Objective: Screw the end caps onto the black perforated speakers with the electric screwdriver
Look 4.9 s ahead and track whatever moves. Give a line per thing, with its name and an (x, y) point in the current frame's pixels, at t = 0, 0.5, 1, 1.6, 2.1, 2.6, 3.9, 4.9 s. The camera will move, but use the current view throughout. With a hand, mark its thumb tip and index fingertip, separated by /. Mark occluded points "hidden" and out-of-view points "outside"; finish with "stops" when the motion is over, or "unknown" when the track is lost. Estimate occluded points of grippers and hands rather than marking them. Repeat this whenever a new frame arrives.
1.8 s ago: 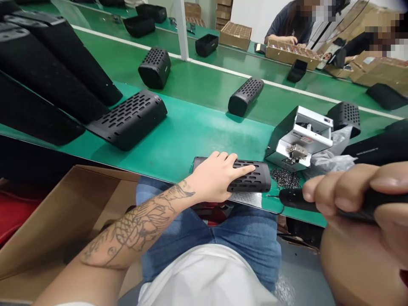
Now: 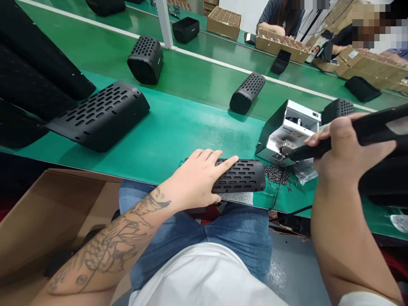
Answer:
black electric screwdriver: (354, 136) (293, 203) (273, 195) (317, 176) (361, 130) hidden hidden (374, 183)
black perforated speaker: (226, 175) (225, 176) (225, 177) (226, 176) (232, 175) (228, 176) (227, 177) (223, 167)
left hand: (218, 194)/(235, 159) (217, 193)/(230, 158) (218, 193)/(231, 159) (217, 191)/(229, 159) (222, 194)/(228, 160) (213, 199)/(208, 158) (215, 198)/(208, 161) (244, 187)/(246, 158)
right hand: (335, 117)/(342, 127) (279, 220)/(291, 188) (233, 200)/(249, 188) (294, 166)/(303, 156) (332, 120)/(340, 124) unknown

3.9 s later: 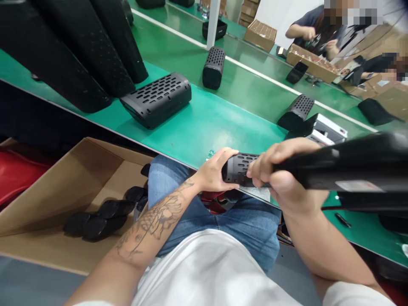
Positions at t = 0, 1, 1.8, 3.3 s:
black electric screwdriver: (341, 168) (401, 183) (373, 172) (366, 173)
black perforated speaker: (254, 170) (248, 162) (249, 163) (253, 168)
left hand: (238, 187)/(238, 153) (264, 183)/(270, 157) (265, 181)/(271, 157) (247, 181)/(258, 153)
right hand: (276, 179)/(283, 164) outside (334, 170)/(344, 170) (372, 181)/(363, 171)

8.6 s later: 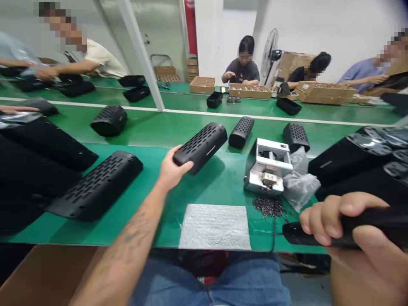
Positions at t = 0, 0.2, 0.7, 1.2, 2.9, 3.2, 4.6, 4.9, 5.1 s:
black electric screwdriver: (354, 231) (389, 259) (333, 250) (311, 246) hidden hidden hidden (307, 170) (292, 184)
black perforated speaker: (201, 148) (200, 200) (211, 229) (210, 229) (213, 231) stops
left hand: (194, 164)/(182, 148) (179, 222)/(179, 187) (183, 255)/(193, 211) (183, 254)/(193, 211) (202, 258)/(194, 211) (202, 257)/(194, 212) stops
right hand: (365, 231)/(349, 224) (388, 264)/(365, 239) (280, 246)/(285, 231) (263, 241)/(276, 234) unknown

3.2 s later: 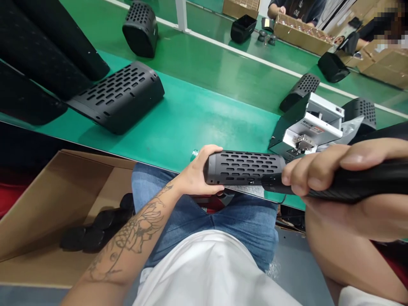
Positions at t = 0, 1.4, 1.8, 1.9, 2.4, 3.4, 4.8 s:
black electric screwdriver: hidden hidden (382, 131) (374, 135) hidden hidden (380, 187)
black perforated speaker: (245, 168) (246, 169) (245, 169) (246, 168) (240, 169) (240, 170) (237, 162)
left hand: (220, 188)/(222, 151) (221, 187)/(223, 152) (220, 187)/(223, 152) (221, 187)/(223, 151) (223, 188)/(224, 151) (225, 188)/(219, 155) (251, 181)/(254, 150)

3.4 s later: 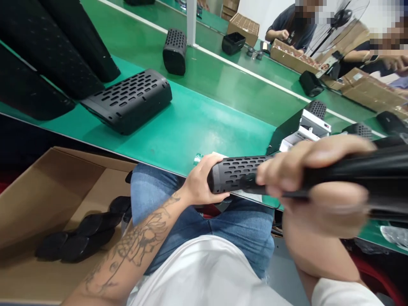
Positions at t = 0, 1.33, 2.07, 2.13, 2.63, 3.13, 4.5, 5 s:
black electric screwdriver: (341, 178) (364, 188) (359, 184) (362, 182) (377, 141) (369, 179) (361, 164) (369, 142)
left hand: (227, 192)/(224, 160) (252, 186)/(254, 157) (253, 185)/(254, 156) (253, 185)/(253, 155) (253, 192)/(257, 156) (242, 188)/(251, 157) (241, 186)/(252, 157) (252, 187)/(256, 158)
right hand: (308, 184)/(311, 162) (362, 183)/(354, 176) (317, 181)/(333, 181) (318, 184)/(335, 182) (356, 126)/(364, 133) outside/(406, 155) (331, 161)/(332, 156) (347, 127)/(350, 134)

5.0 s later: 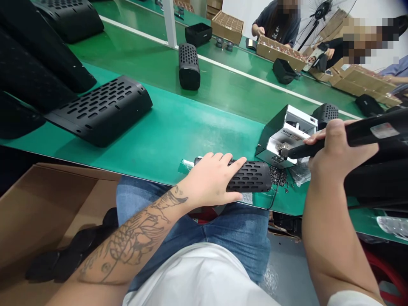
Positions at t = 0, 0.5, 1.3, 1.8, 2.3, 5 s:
black electric screwdriver: (351, 137) (289, 206) (235, 177) (229, 171) (247, 187) (342, 200)
black perforated speaker: (233, 175) (228, 178) (217, 182) hidden hidden (263, 109)
black perforated speaker: (189, 66) (189, 66) (189, 66) (189, 66) (189, 66) (229, 180)
left hand: (238, 191)/(241, 160) (222, 159)/(216, 166) (223, 160)/(217, 166) unknown
right hand: (328, 123)/(331, 130) (280, 223)/(287, 195) (182, 186)/(206, 176) (169, 199)/(197, 194) (196, 203)/(213, 181) outside/(338, 195)

